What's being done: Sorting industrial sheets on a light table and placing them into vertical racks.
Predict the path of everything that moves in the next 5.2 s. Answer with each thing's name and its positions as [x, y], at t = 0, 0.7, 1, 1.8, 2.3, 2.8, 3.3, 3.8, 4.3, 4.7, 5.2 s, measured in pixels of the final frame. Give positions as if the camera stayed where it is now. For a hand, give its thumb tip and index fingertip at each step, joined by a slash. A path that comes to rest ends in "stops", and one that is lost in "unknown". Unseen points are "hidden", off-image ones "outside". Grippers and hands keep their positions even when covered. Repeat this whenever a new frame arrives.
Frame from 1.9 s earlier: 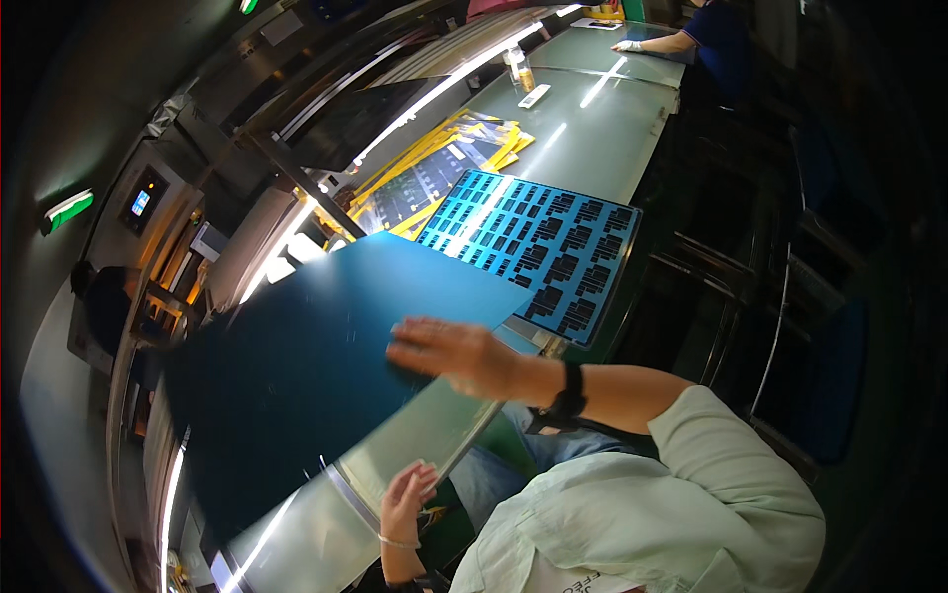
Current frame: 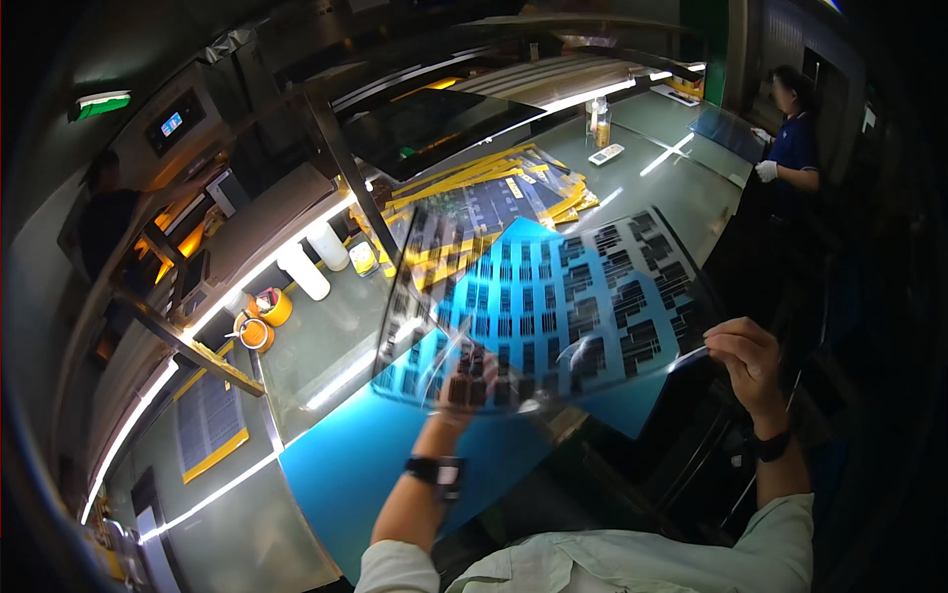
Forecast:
blue coated panel: [388, 471] [388, 471] [388, 471] [388, 471] [388, 471] [388, 471] [388, 471] [388, 471] [402, 465] [366, 446] [421, 469]
clear film with black patterns: [541, 311] [420, 446] [411, 459] [409, 465] [407, 467] [404, 469] [404, 469] [404, 469] [403, 464] hidden hidden
left hand: [471, 366]/[487, 354] [298, 474]/[303, 470] [277, 477]/[282, 476] [303, 466]/[291, 467] [297, 463]/[293, 446] [300, 468]/[283, 458] [304, 469]/[285, 459] [305, 481]/[277, 476] [347, 580]/[357, 583] [249, 567]/[224, 534] unknown
right hand: [711, 359]/[716, 352] [566, 433]/[569, 428] [552, 446]/[564, 441] [567, 458]/[579, 455] [569, 454]/[579, 451] [525, 437]/[507, 411] [458, 359]/[448, 339] [575, 484]/[562, 453] [546, 435]/[518, 435] [485, 331]/[483, 330] [655, 306]/[675, 299]

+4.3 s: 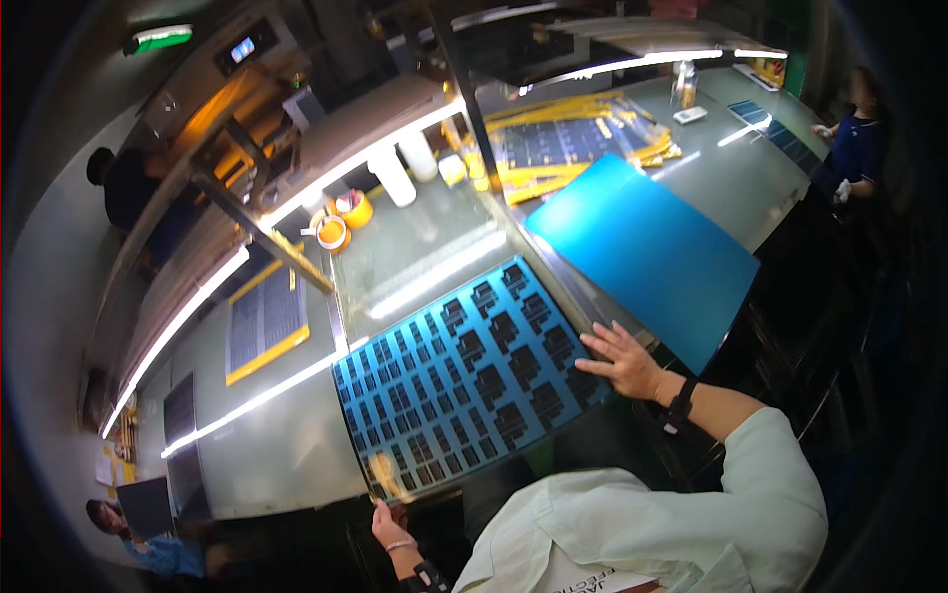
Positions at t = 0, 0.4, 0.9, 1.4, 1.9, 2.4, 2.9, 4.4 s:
blue coated panel: [462, 381] [441, 334] [469, 367] stops
blue coated panel: [652, 255] [652, 255] [639, 254] [698, 249] [660, 291] [667, 283] [662, 284] [678, 266]
clear film with black patterns: hidden hidden hidden hidden [671, 291] [677, 283] [674, 283] [509, 338]
left hand: [377, 502]/[385, 507] [286, 473]/[265, 435] unknown
right hand: [609, 369]/[582, 364] [573, 245]/[570, 246] [723, 264]/[741, 262] [790, 289]/[785, 282] [669, 417]/[672, 380] [654, 424]/[656, 401] [656, 424]/[662, 411] [669, 363]/[666, 358]

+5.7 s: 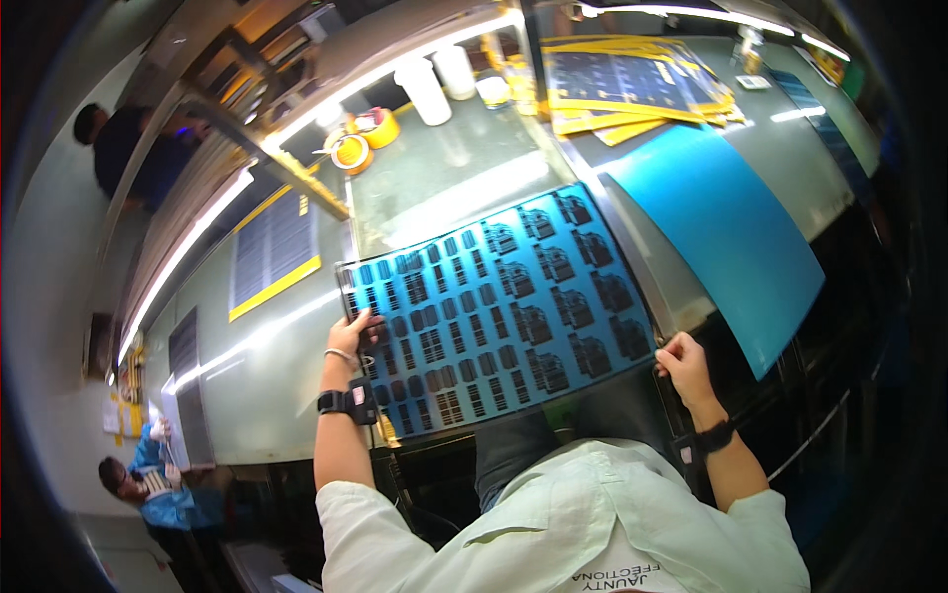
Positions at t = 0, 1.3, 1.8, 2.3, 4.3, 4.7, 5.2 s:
blue coated panel: [726, 237] [726, 237] [726, 237] [726, 237] [726, 237] [719, 230] [659, 258]
left hand: [368, 309]/[369, 312] [370, 297]/[359, 284] [372, 303]/[357, 286] [373, 297]/[352, 284] [523, 342]/[533, 337] [661, 345]/[661, 355] [612, 325]/[619, 310]
right hand: [659, 352]/[667, 355] [655, 339]/[656, 309] [579, 219]/[576, 192] [643, 342]/[643, 299] outside [803, 281]/[798, 284] [786, 379]/[769, 361]

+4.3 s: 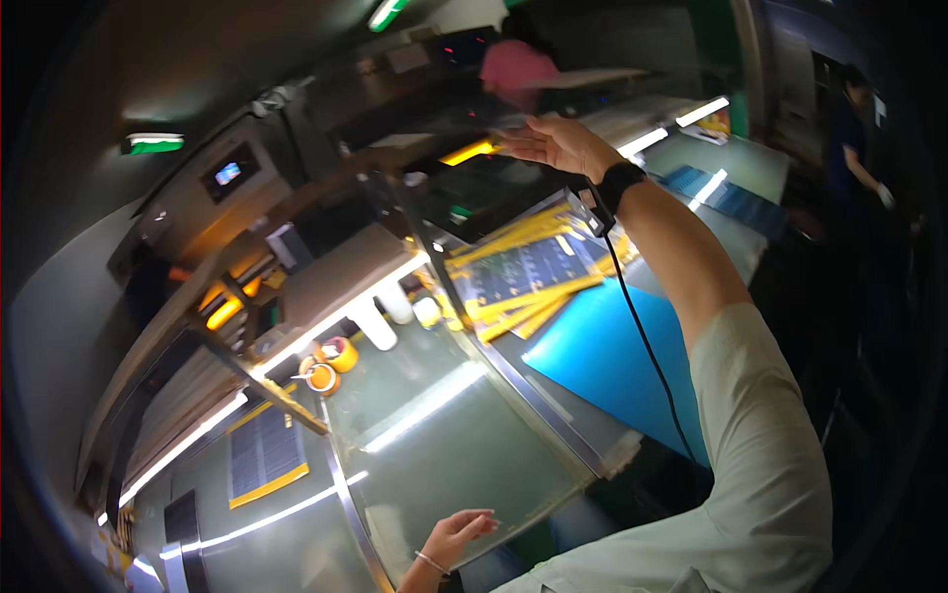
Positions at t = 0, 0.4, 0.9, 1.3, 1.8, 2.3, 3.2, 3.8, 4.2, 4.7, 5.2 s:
blue coated panel: [622, 356] [645, 364] [601, 411] [761, 377] [769, 462] [737, 466] [736, 454] [737, 460] hidden hidden hidden
blue coated panel: [496, 193] [496, 193] [496, 193] [496, 193] [496, 193] [496, 193] [496, 193] [496, 193] [496, 193] [494, 193] [616, 289]
clear film with black patterns: hidden hidden hidden hidden hidden hidden hidden hidden hidden [488, 195] [613, 289]
left hand: [485, 518]/[495, 512] [610, 484]/[619, 490] [557, 485]/[561, 472] [626, 412]/[623, 382] [544, 485]/[532, 431] [534, 487]/[529, 431] unknown
right hand: [544, 123]/[536, 126] [740, 356]/[738, 360] [748, 447]/[730, 441] [786, 478]/[780, 473] [739, 513]/[742, 515] [718, 510]/[721, 511] [716, 503]/[718, 503] [718, 503]/[720, 505] [778, 347]/[774, 349] [520, 206]/[517, 217] [703, 355]/[699, 349]

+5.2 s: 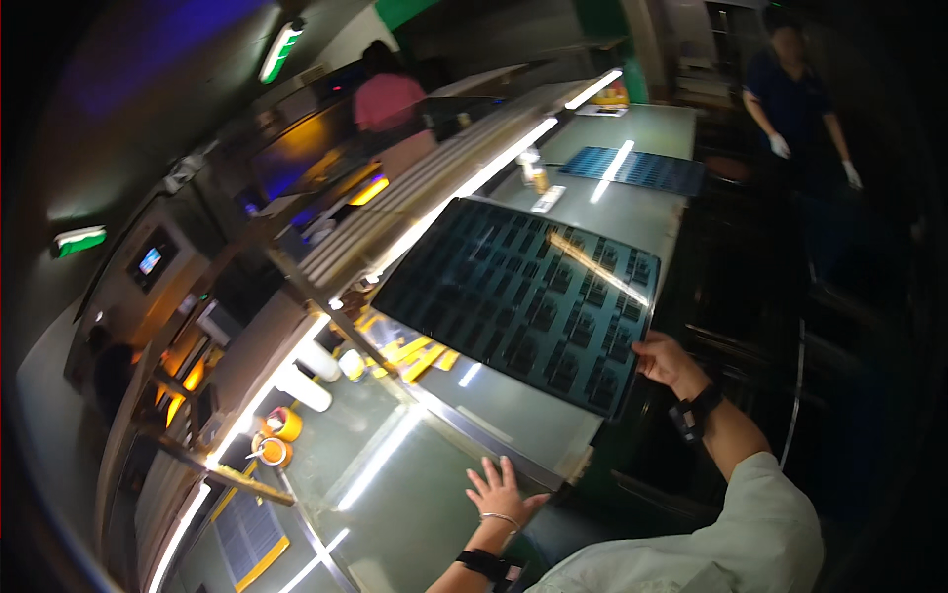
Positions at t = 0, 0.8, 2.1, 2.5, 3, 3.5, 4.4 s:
blue coated panel: [521, 301] [558, 351] stops
clear film with black patterns: [521, 301] [553, 352] stops
blue coated panel: hidden [855, 425] [896, 323] [701, 303] [529, 392] [295, 427] [443, 522]
left hand: [545, 499]/[500, 460] [496, 498]/[464, 460] [527, 499]/[486, 459] [498, 506]/[468, 478] [453, 513]/[469, 501] [478, 565]/[483, 548] [485, 591]/[455, 564]
right hand: [628, 341]/[623, 336] [856, 456]/[870, 437] unknown

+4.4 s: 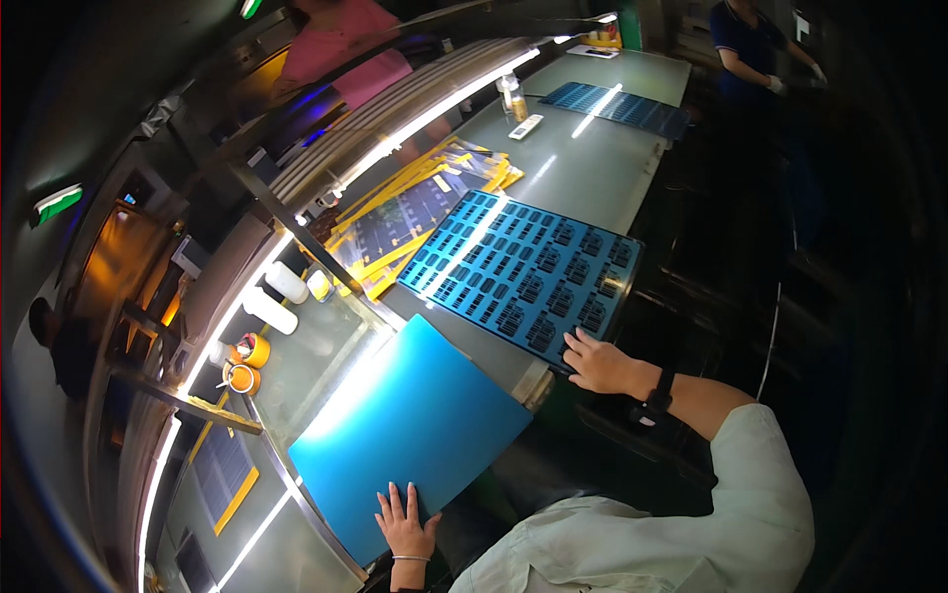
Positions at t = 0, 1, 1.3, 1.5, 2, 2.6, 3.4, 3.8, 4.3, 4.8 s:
clear film with black patterns: [521, 274] [488, 189] [509, 318] [478, 379] [395, 435] [398, 439] [396, 439] [418, 445] [429, 441] [431, 437]
left hand: [440, 519]/[411, 488] [537, 338]/[508, 299] [361, 351]/[405, 338] [366, 388]/[375, 386] [293, 477]/[297, 473] [301, 487]/[304, 485] [300, 487]/[305, 484] [320, 489]/[325, 496] [323, 459]/[304, 451] [324, 458]/[313, 449]
right hand: [574, 377]/[571, 355] [643, 170]/[635, 165] [666, 279]/[661, 263] [620, 344]/[617, 345] [536, 411]/[542, 410] [536, 414]/[545, 411] [539, 411]/[546, 411] [558, 397]/[563, 396] [574, 395]/[576, 392] [569, 396]/[567, 386]

